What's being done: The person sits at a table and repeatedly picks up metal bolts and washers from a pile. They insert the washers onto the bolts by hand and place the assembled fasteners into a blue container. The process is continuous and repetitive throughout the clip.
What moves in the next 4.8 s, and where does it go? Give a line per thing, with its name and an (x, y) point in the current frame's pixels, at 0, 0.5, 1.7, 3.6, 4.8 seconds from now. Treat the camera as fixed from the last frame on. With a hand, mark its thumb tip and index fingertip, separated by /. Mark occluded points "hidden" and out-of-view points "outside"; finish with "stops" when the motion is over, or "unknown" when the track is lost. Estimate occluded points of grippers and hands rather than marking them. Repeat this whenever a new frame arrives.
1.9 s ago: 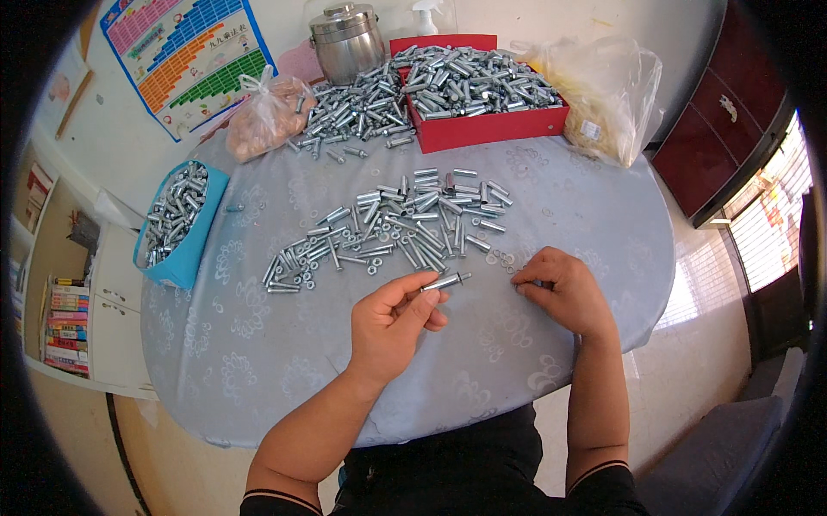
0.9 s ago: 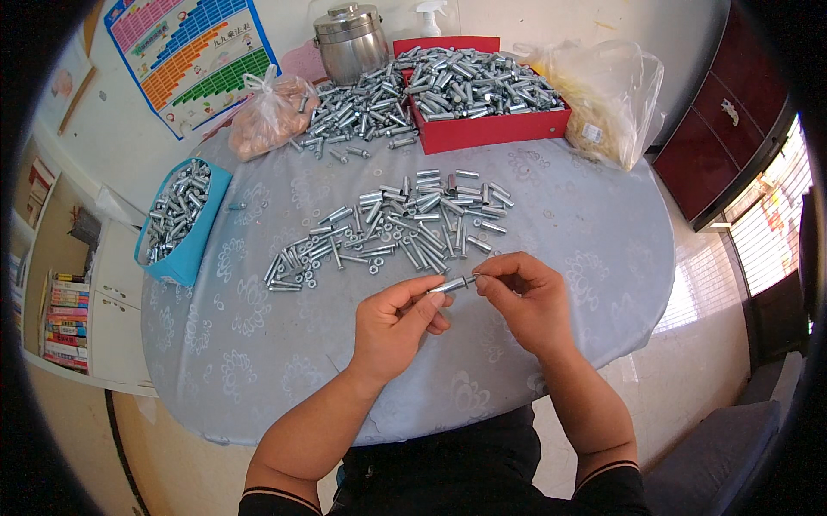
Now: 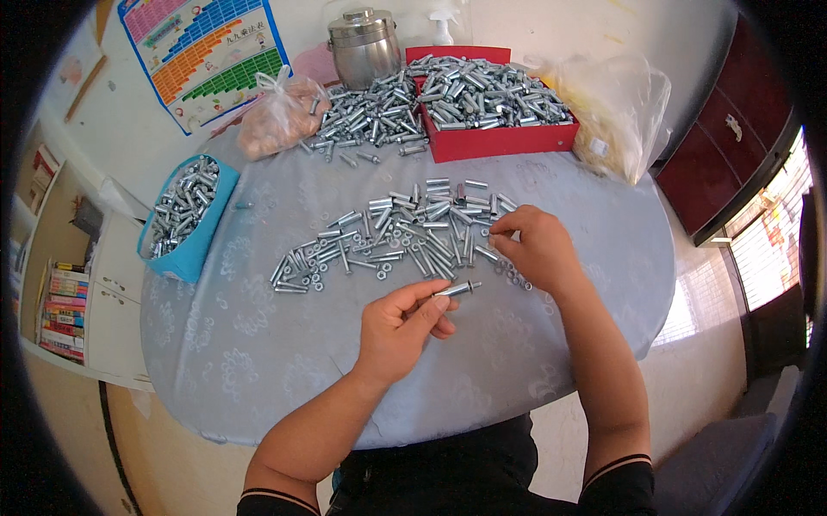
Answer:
right hand: (497, 241)/(499, 231) (486, 236)/(490, 227) (475, 278)/(470, 268) (477, 276)/(474, 271) (471, 282)/(465, 276)

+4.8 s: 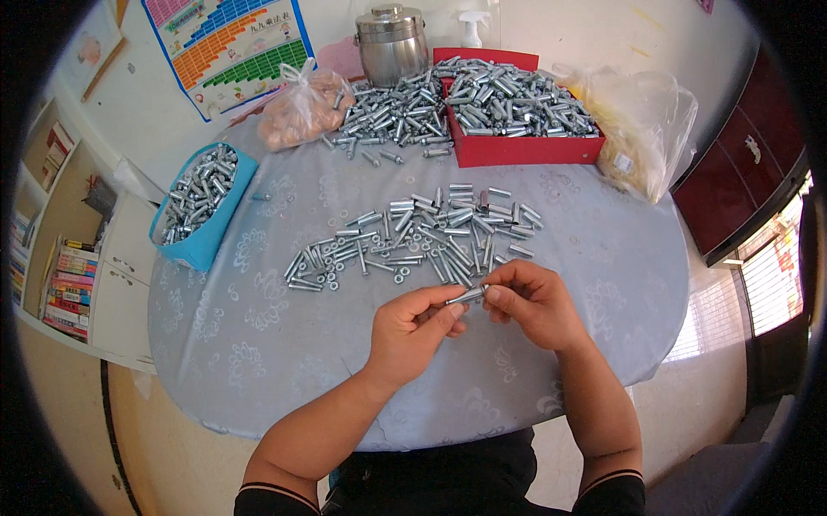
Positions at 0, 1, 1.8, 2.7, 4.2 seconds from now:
silver metal sleeve: hidden hidden (504, 263) (490, 266) (500, 284)
left hand: (456, 310)/(460, 289) (420, 283)/(416, 257) (427, 289)/(426, 269) (431, 292)/(433, 273) (432, 291)/(435, 280)
right hand: (490, 293)/(484, 286) (527, 222)/(508, 213) (519, 278)/(524, 267) (501, 270)/(495, 262) (511, 290)/(509, 278)

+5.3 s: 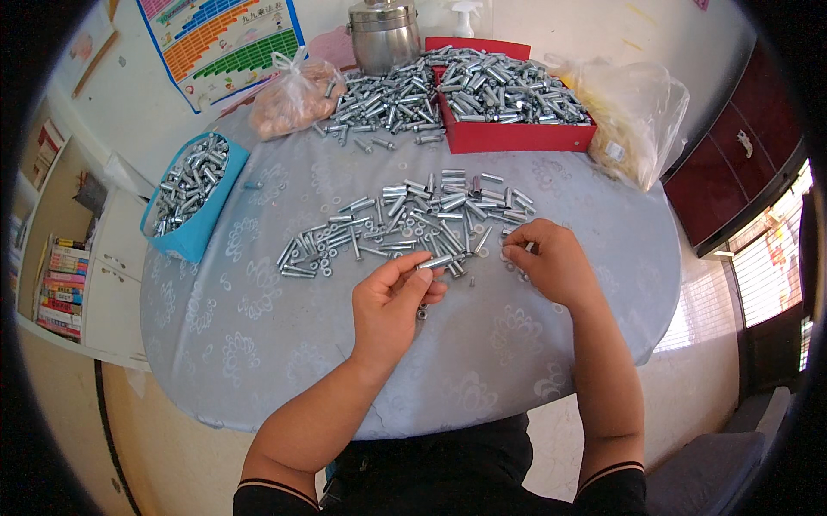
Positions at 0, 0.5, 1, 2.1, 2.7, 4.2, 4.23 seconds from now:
silver threaded bolt: (439, 261) (442, 262) (445, 263) (450, 269) (455, 273) (446, 266) (446, 266)
silver metal sleeve: (435, 262) (438, 263) (441, 264) (446, 269) (451, 274) (442, 266) (442, 266)
flat silver washer: hidden (480, 251) (467, 257) (465, 266) (470, 275) (460, 265) (460, 264)
small spring washer: hidden hidden hidden (523, 265) (486, 267) hidden hidden
right hand: (512, 247)/(515, 242) (488, 256)/(489, 245) (474, 265)/(477, 260) (532, 273)/(529, 263) (495, 267)/(497, 263) (529, 214)/(528, 211) (529, 217)/(529, 213)

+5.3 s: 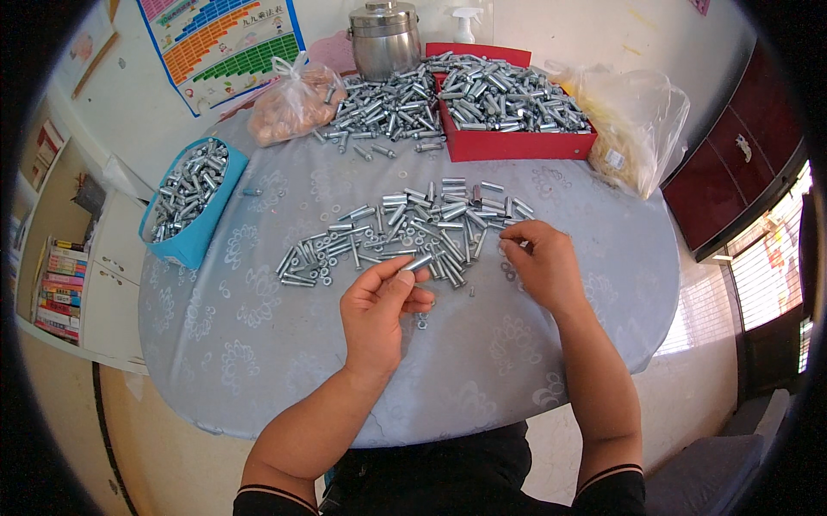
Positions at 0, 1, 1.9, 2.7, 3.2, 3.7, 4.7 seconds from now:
silver threaded bolt: (420, 261) (400, 242) (432, 262) (438, 269) stops
silver metal sleeve: (417, 262) (398, 244) (429, 263) (436, 270) stops
flat silver washer: (433, 257) (412, 239) (447, 259) (453, 267) (453, 267) (457, 270) hidden
left hand: (403, 275)/(410, 259) (383, 258)/(388, 242) (415, 273)/(421, 258) (421, 278)/(428, 261) (422, 279)/(430, 262) stops
right hand: (508, 245)/(510, 235) (450, 240)/(442, 238) (457, 266)/(452, 249) (462, 273)/(463, 267) (463, 256)/(464, 266) (464, 272)/(467, 264) (461, 265)/(457, 264)

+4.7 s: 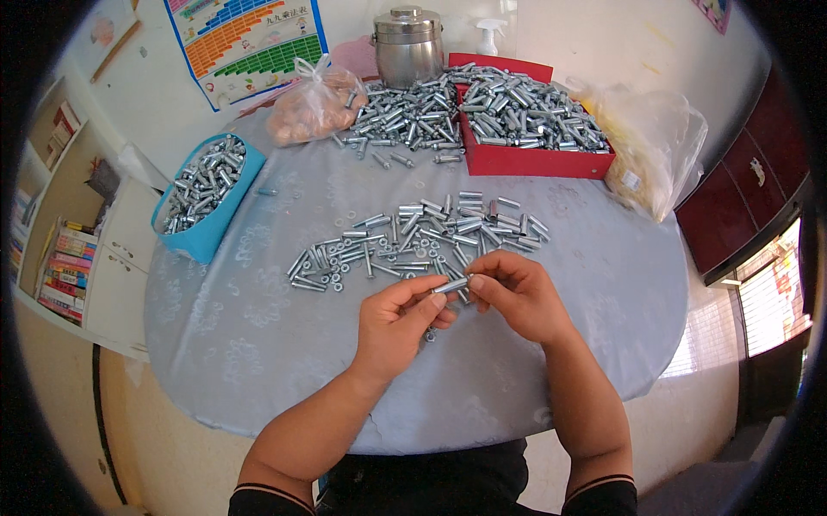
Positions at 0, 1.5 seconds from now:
right hand: (474, 280)/(470, 279) (565, 225)/(553, 224)

